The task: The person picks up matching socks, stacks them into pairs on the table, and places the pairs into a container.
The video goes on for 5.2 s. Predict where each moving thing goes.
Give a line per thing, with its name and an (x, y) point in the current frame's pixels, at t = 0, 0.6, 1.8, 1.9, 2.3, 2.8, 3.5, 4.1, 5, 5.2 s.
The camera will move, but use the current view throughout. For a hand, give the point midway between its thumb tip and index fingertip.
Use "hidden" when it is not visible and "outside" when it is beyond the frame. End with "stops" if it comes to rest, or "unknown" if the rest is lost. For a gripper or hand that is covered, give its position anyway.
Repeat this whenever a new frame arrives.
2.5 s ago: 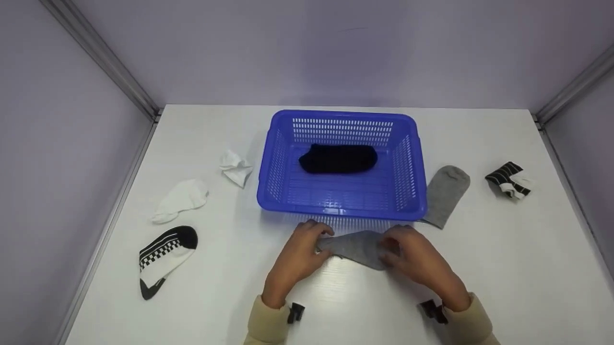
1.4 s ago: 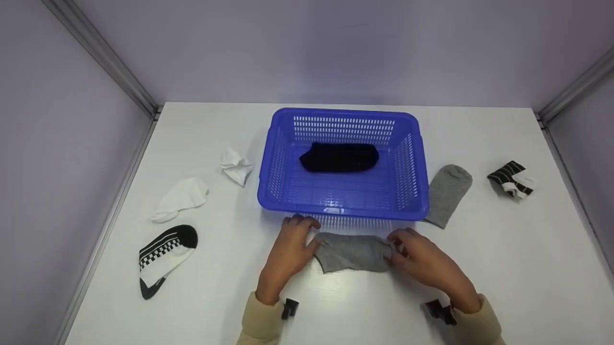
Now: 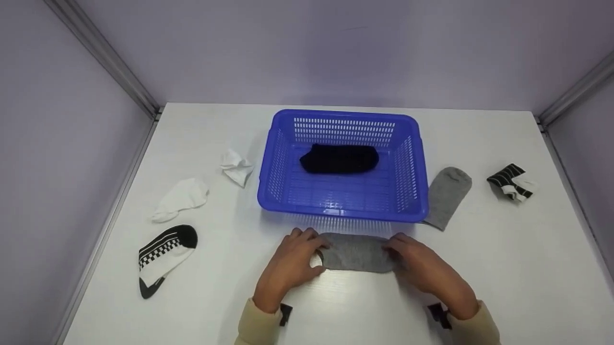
left hand: (327, 255) (321, 247) (315, 240) (321, 243) (328, 250) (335, 251) (365, 258) (424, 247) (439, 235) unknown
right hand: (389, 255) (387, 247) (383, 243) (376, 249) (372, 257) (377, 257) (388, 248) (449, 209) (445, 176) (447, 176)

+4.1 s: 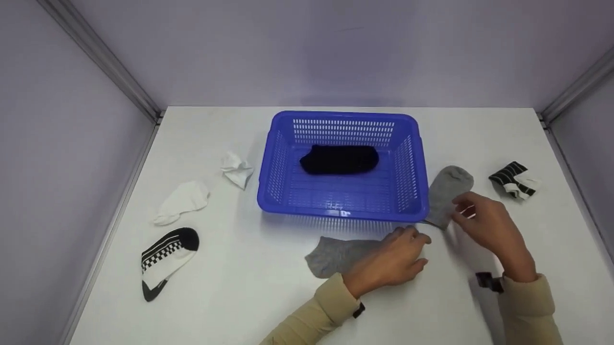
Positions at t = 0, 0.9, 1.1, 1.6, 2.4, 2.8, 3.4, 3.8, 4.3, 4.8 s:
gray ankle sock: (447, 194) (444, 201) (445, 201) (444, 201) (453, 221) (456, 236) (371, 260) (355, 265) (358, 264) (355, 259)
left hand: (426, 247) (440, 234) unknown
right hand: (450, 208) (446, 175) (448, 175) (450, 182) (446, 201) (455, 208) (399, 249) (387, 258) (383, 269) (385, 261)

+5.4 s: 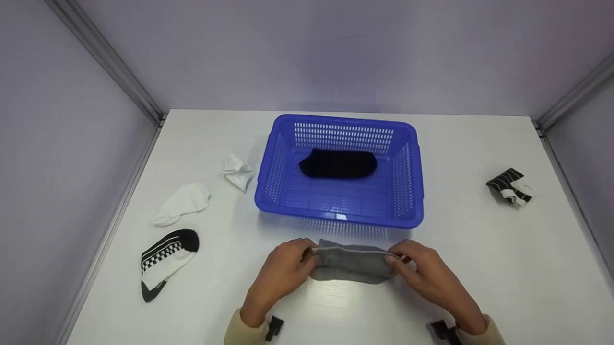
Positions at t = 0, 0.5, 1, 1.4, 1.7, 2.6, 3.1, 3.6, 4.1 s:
gray ankle sock: (351, 254) (351, 259) (348, 262) (349, 263) (351, 259) (355, 260) (362, 226) (360, 189) (348, 149)
left hand: (317, 252) (320, 244) (315, 251) (321, 251) (324, 245) (321, 251) (326, 219) (332, 171) (327, 138)
right hand: (386, 258) (383, 252) (383, 254) (382, 258) (382, 247) (391, 248) (401, 220) (399, 180) (384, 136)

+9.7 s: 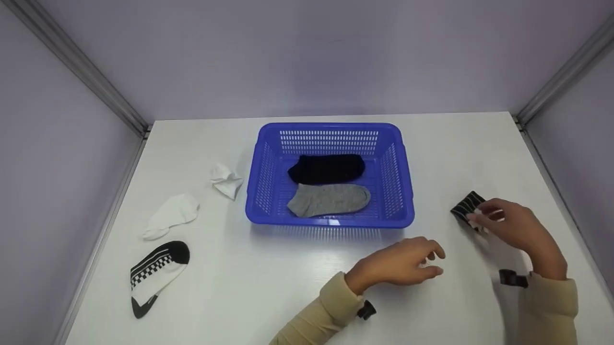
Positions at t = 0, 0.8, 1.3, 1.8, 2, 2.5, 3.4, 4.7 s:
black striped sock with white toe and heel: (470, 210) (463, 233) (451, 245) (412, 284) (387, 265) (373, 262) (362, 258) (345, 268)
left hand: (442, 260) (452, 215) (442, 239) (404, 273) (376, 260) (373, 263) (345, 253) (319, 265)
right hand: (473, 209) (467, 223) (451, 231) (418, 259) (409, 262) (388, 266) (383, 255) (376, 257)

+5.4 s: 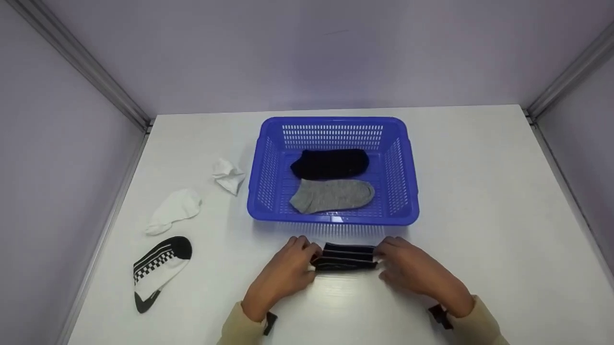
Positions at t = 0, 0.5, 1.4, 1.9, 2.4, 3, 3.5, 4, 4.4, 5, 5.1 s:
black striped sock with white toe and heel: (345, 257) (343, 258) (338, 265) (339, 265) (336, 265) (330, 266) (322, 266) stops
white sock with black checkered pattern: (159, 269) (159, 269) (159, 269) (159, 269) (159, 269) (159, 269) (159, 269) (159, 269) (154, 269) (174, 269) (179, 268)
left hand: (316, 260) (313, 245) (322, 260) (317, 264) (316, 264) (310, 261) (280, 246) (192, 234) (143, 255) (172, 250) (180, 247)
right hand: (378, 263) (376, 251) (363, 259) (366, 261) (365, 262) (358, 262) (313, 252) (229, 252) (179, 257) (202, 255) (212, 255)

